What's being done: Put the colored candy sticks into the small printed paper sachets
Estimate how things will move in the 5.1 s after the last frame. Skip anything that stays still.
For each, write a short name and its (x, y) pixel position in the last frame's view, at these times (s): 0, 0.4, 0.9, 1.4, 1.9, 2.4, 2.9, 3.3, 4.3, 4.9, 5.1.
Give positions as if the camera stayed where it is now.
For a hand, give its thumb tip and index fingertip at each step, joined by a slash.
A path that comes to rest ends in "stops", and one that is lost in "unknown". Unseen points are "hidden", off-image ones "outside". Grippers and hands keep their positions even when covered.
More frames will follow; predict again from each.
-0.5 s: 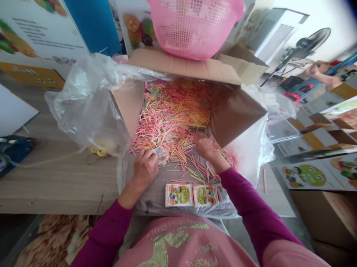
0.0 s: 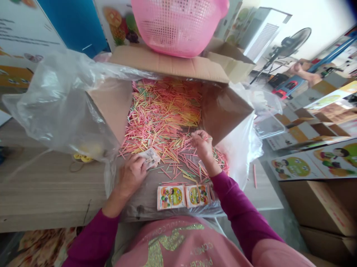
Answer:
small printed paper sachet: (149, 156) (149, 157) (176, 159) (164, 164) (112, 176) (95, 181) stops
small printed paper sachet: hidden hidden (144, 158) (144, 158) (144, 158) (144, 158) (146, 156) (145, 157) (153, 160) (166, 163) (165, 166)
bunch of colored candy sticks: (201, 138) (192, 147) (207, 142) (168, 159) hidden hidden hidden hidden hidden hidden hidden
bunch of colored candy sticks: hidden hidden hidden hidden hidden hidden (183, 135) (188, 134) (202, 136) (168, 160) hidden
left hand: (143, 163)/(145, 165) (143, 163)/(145, 164) (175, 164)/(169, 167) (171, 168)/(167, 169) (110, 176)/(114, 177) (153, 166)/(155, 165) (152, 165)/(155, 164) (146, 167)/(149, 165) (152, 164)/(152, 163) (170, 167)/(168, 162) (176, 172)/(173, 166)
right hand: (193, 132)/(192, 136) (183, 147)/(180, 147) (208, 132)/(194, 139) (165, 161)/(155, 154) (184, 146)/(178, 136) (186, 146)/(183, 144) (181, 137)/(182, 133) (180, 131)/(179, 129) (189, 131)/(180, 133) (167, 158)/(157, 147) (165, 153)/(155, 150)

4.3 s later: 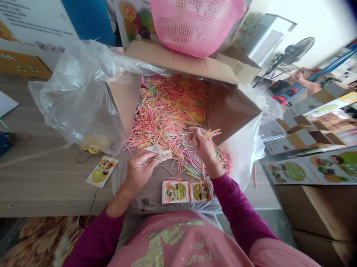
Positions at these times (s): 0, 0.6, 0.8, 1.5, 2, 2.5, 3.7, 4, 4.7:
small printed paper sachet: (160, 154) (172, 158) (172, 161) (131, 166) (105, 170) stops
bunch of colored candy sticks: (210, 134) (178, 154) hidden hidden hidden hidden hidden hidden hidden
left hand: (160, 158)/(159, 157) (177, 162)/(174, 158) (183, 167)/(179, 161) unknown
right hand: (197, 129)/(187, 130) (178, 152)/(166, 142) (175, 147)/(165, 144) (239, 160)/(241, 156) (233, 158)/(232, 162) (236, 160)/(228, 155) (197, 153)/(193, 145) (228, 166)/(221, 163) (208, 160)/(203, 155)

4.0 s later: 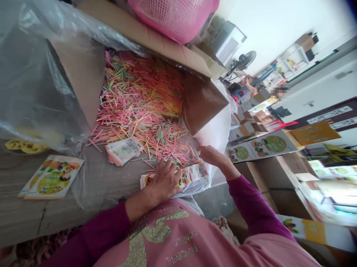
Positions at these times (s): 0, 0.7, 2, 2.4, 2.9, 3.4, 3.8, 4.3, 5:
left hand: (181, 189)/(178, 175) (176, 186)/(178, 173) (156, 151)/(151, 152) (156, 155)/(153, 155) (170, 190)/(169, 187) (167, 190)/(168, 189) (167, 190)/(168, 189) (168, 191)/(168, 183) (155, 157)/(154, 161)
right hand: (201, 153)/(196, 151) (185, 150)/(180, 145) (178, 149)/(175, 151) (174, 155)/(173, 159) (167, 172)/(164, 176) (179, 158)/(174, 163) (167, 160)/(165, 164) (183, 163)/(179, 166) (196, 160)/(193, 158)

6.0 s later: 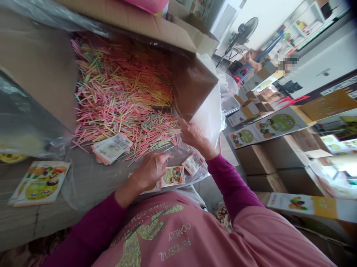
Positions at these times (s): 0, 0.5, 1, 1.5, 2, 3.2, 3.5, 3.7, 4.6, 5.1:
small printed paper sachet: (112, 147) (112, 147) (112, 147) (112, 147) (112, 147) (114, 144) (114, 146) (115, 146) (134, 140) (133, 136)
stack of printed sachets: (146, 184) (148, 181) (142, 174) (145, 168) (147, 171) stops
banded stack of printed sachets: (173, 176) (173, 176) (172, 166) (174, 160) (171, 160) stops
small stack of white-backed sachets: (192, 163) (189, 172) (186, 157) (187, 147) (188, 137) stops
bunch of colored candy sticks: hidden hidden hidden hidden hidden (149, 123) (149, 120) (148, 122) (159, 111) (131, 124)
left hand: (162, 159)/(169, 159) (155, 193)/(156, 174) (163, 179)/(164, 164) (167, 171)/(167, 157) (120, 156)/(120, 150) (109, 150)/(113, 154) (113, 151)/(116, 150) (114, 152)/(116, 150) (137, 141)/(133, 142) (140, 137)/(136, 137)
right hand: (183, 133)/(176, 123) (191, 178)/(179, 156) (186, 159)/(177, 150) (186, 145)/(173, 140) (165, 143)/(156, 141) (157, 124)/(152, 121) (146, 122)/(146, 119) (142, 120)/(140, 117) (151, 100)/(132, 110) (129, 114)/(114, 112)

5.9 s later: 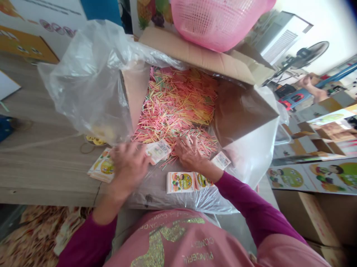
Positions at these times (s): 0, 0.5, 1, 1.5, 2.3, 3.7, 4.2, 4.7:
small printed paper sachet: (158, 151) (158, 151) (170, 143) (167, 143) (207, 151) (190, 152) (193, 160) (197, 162)
bunch of colored candy sticks: hidden hidden (207, 133) (215, 131) (219, 136) (217, 136) (202, 141) (188, 148)
left hand: (147, 156)/(144, 149) (162, 155)/(163, 153) (163, 156)/(163, 157) (159, 156)/(160, 157) (184, 154)/(181, 152) (178, 157)/(176, 156) (182, 159)/(180, 158) (181, 156)/(178, 156)
right hand: (178, 153)/(173, 149) (186, 147)/(181, 144) (203, 135)/(201, 135) (208, 134)/(210, 136) (225, 125)/(201, 128) (223, 124)/(198, 134) (207, 129)/(186, 137) (196, 135)/(180, 143)

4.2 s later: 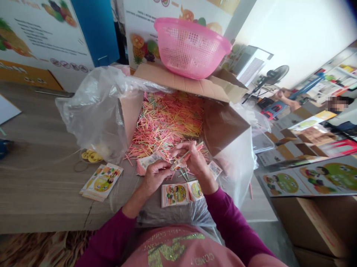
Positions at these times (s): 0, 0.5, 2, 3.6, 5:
small printed paper sachet: (175, 165) (173, 165) (155, 183) hidden (101, 182)
bunch of colored candy sticks: (191, 152) (178, 159) hidden hidden hidden
left hand: (175, 171)/(173, 170) (174, 168)/(171, 167) (151, 183)/(153, 180) unknown
right hand: (193, 141)/(177, 149) (184, 147)/(171, 154) (161, 184)/(160, 190) (185, 159)/(189, 149) (185, 146)/(182, 144)

